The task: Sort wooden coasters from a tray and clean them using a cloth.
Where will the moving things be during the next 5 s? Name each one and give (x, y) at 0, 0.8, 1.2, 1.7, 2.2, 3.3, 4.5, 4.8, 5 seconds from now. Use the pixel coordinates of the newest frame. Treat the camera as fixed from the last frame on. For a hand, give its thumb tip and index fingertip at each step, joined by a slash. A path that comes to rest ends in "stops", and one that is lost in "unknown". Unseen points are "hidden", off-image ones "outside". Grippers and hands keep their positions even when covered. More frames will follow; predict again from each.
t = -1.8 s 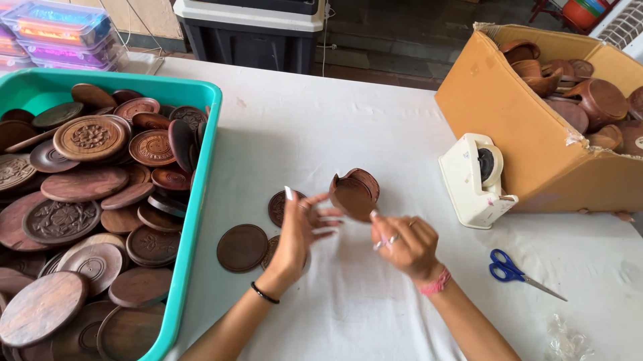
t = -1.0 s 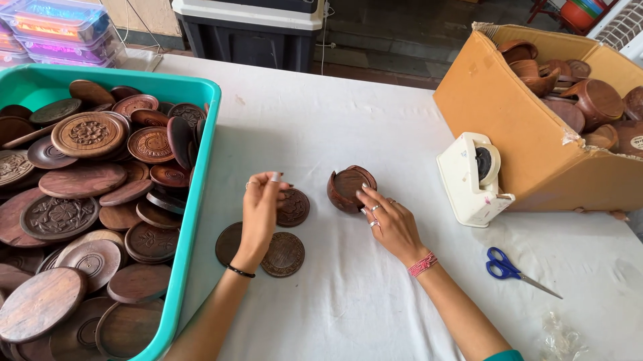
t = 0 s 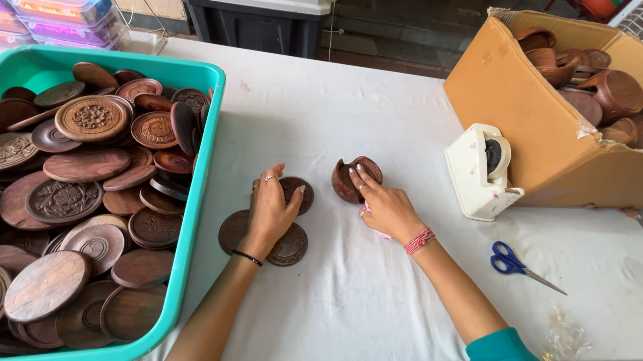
carved reddish wooden coaster: (294, 195) (321, 196) (335, 197) (327, 207) (326, 213) (327, 211) (364, 175) stops
pink cloth: (380, 227) (342, 211) (351, 203) (348, 220) (337, 222) (354, 207) (392, 235) stops
left hand: (301, 190)/(280, 168) (323, 205)/(347, 201) (320, 199)/(345, 192) (310, 195)/(343, 195) (304, 195)/(342, 186) (302, 183)/(343, 190) (287, 159)/(269, 153) (300, 177)/(282, 174) (306, 217)/(285, 198)
right hand: (369, 207)/(355, 171) (344, 237)/(342, 223) (343, 232)/(348, 196) (345, 242)/(349, 220) (333, 251)/(324, 218) (345, 231)/(334, 217) (382, 202)/(370, 186) (381, 204)/(370, 188) (375, 202)/(371, 188)

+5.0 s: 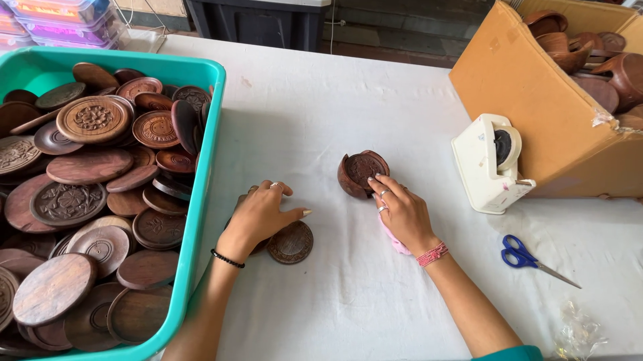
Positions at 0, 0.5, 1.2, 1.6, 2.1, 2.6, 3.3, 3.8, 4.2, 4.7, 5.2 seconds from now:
plain dark wooden coaster: (249, 229) (254, 232) (259, 229) (335, 193) (352, 208) (348, 228) hidden hidden (363, 265) (358, 230) (347, 206)
pink cloth: (394, 235) (391, 233) (396, 241) (412, 219) (340, 221) (359, 236) (339, 254) (340, 248) (371, 266) (367, 265) (374, 264)
left hand: (307, 214)/(285, 195) (299, 216)/(260, 207) (257, 249)/(249, 216) (307, 185)/(308, 181) (304, 205)/(321, 207) (313, 205)/(330, 213) (319, 215)/(355, 207) (319, 225)/(355, 214) (348, 232)/(375, 239) (330, 207)/(325, 244) (305, 186)/(324, 206)
right hand: (377, 197)/(372, 183) (374, 198)/(372, 184) (376, 198)/(376, 184) (436, 191)/(440, 183) (334, 268)/(326, 231) (348, 247)/(356, 214) (330, 293)/(326, 226) (332, 293)/(328, 228) (365, 233)/(366, 231) (371, 216)/(367, 237) (354, 231)/(365, 214)

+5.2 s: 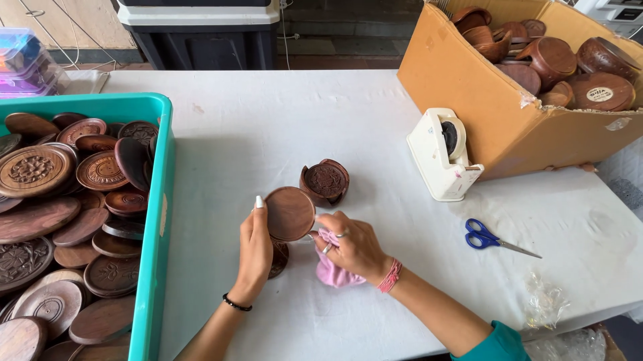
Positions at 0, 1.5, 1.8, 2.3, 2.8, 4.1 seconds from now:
plain dark wooden coaster: (288, 214) (321, 185) (307, 205) (303, 215) (310, 214) (321, 217)
round wooden coaster holder: (325, 183) (320, 194) (307, 213) (305, 220) (310, 216) (314, 223)
pink cloth: (336, 265) (360, 230) (356, 242) (341, 248) (346, 256) (348, 254)
left hand: (258, 200)/(282, 217) (316, 237)/(291, 195) (283, 213)/(276, 198) (297, 218)/(293, 202) (299, 221)/(289, 190) (307, 228)/(297, 195)
right hand: (312, 236)/(321, 218) (336, 196)/(336, 171) (321, 236)/(321, 186) (315, 242)/(321, 192) (327, 230)/(319, 191) (321, 252)/(309, 204)

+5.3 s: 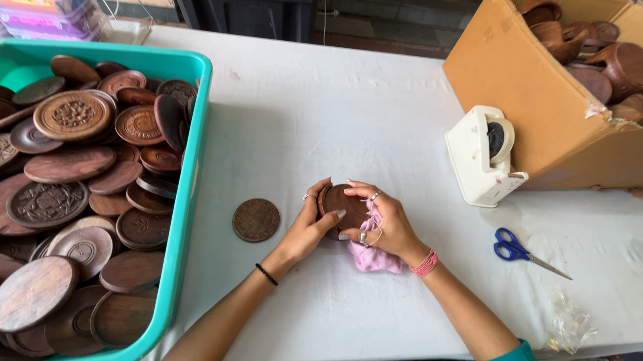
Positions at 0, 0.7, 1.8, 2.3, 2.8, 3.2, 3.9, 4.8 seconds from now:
plain dark wooden coaster: (345, 207) (336, 206) (259, 184) stops
wooden coaster with patterned ring: (255, 220) (255, 220) (249, 226) (304, 199) (348, 231) (343, 228) (336, 223) (342, 206)
pink cloth: (374, 251) (363, 255) (397, 231) (381, 194) (376, 193) (361, 217) (386, 199) (416, 222)
left hand: (340, 212)/(328, 182) (321, 197)/(320, 194) (272, 224)/(250, 195) (300, 188)/(301, 171) (337, 217)/(364, 208) (319, 202)/(348, 197) (317, 197)/(348, 194) (326, 203)/(311, 177)
right hand: (342, 237)/(347, 192) (331, 242)/(349, 202) (382, 218)/(406, 188) (390, 193)/(392, 182) (356, 217)/(366, 182) (348, 246)/(349, 228) (361, 217)/(346, 197) (366, 221)/(354, 210)

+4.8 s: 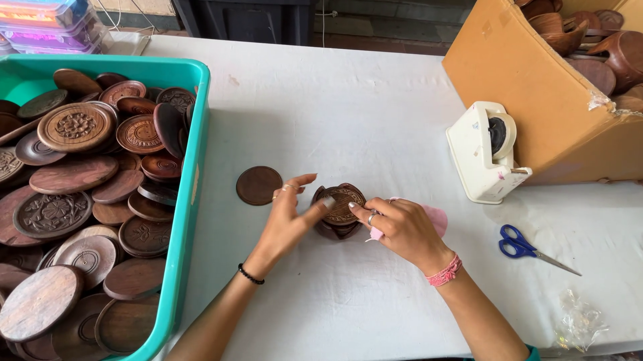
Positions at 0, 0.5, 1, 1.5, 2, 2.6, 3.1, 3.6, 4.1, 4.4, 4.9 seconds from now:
carved reddish wooden coaster: (334, 204) (334, 204) (334, 204) (334, 204) (339, 211) (370, 183) (333, 208) (337, 207) (343, 207) (332, 213) (320, 194)
wooden coaster with patterned ring: (341, 205) (339, 207) (340, 208) (331, 192) (327, 191) (337, 208) hidden hidden hidden hidden hidden
round wooden coaster holder: (338, 214) (338, 213) (340, 213) (339, 218) (339, 218) (341, 210) (333, 214) (337, 213) (342, 214) (331, 218) (323, 199)
pink cloth: (417, 219) (412, 226) (412, 216) (415, 217) (386, 214) (393, 216) (374, 219) (400, 239) (389, 185) (335, 189) (377, 183)
left hand: (325, 203)/(310, 177) (343, 237)/(329, 185) (345, 239)/(329, 184) (339, 216)/(318, 178) (328, 204)/(320, 183) (342, 221)/(323, 183) (316, 193)/(319, 180) (327, 206)/(312, 189) (344, 222)/(326, 192) (325, 215)/(319, 190) (305, 200)/(299, 190)
right hand: (366, 219)/(353, 209) (372, 229)/(356, 213) (387, 208)/(379, 197) (374, 204)/(372, 192) (342, 238)/(339, 190) (375, 205)/(377, 161) (341, 236)/(336, 207) (384, 216)/(370, 199) (420, 175)/(429, 163) (347, 209)/(339, 177) (391, 195)/(383, 186)

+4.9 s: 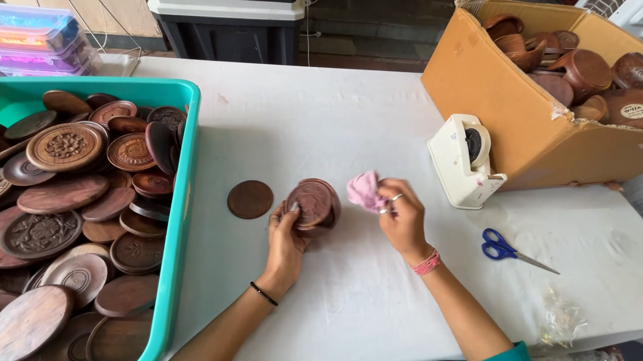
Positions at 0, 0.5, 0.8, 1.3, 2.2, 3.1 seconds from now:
carved reddish wooden coaster: (311, 204) (326, 218) (348, 260) (312, 207) (310, 210) hidden
plain dark wooden coaster: (250, 200) (250, 200) (250, 200) (250, 200) (252, 200) (332, 209)
round wooden coaster holder: (314, 209) (327, 222) (347, 260) (315, 211) (311, 217) (328, 218)
pink cloth: (367, 192) (360, 207) (340, 226) (343, 205) (333, 212) (457, 156)
left hand: (297, 210)/(291, 200) (309, 215)/(308, 200) (342, 243)/(321, 196) (300, 208)/(292, 193) (274, 207)/(253, 180) (344, 241)/(327, 196)
right hand: (380, 202)/(373, 194) (372, 209)/(368, 196) (345, 231)/(341, 216) (346, 220)/(346, 203) (348, 229)/(341, 216) (446, 176)/(458, 155)

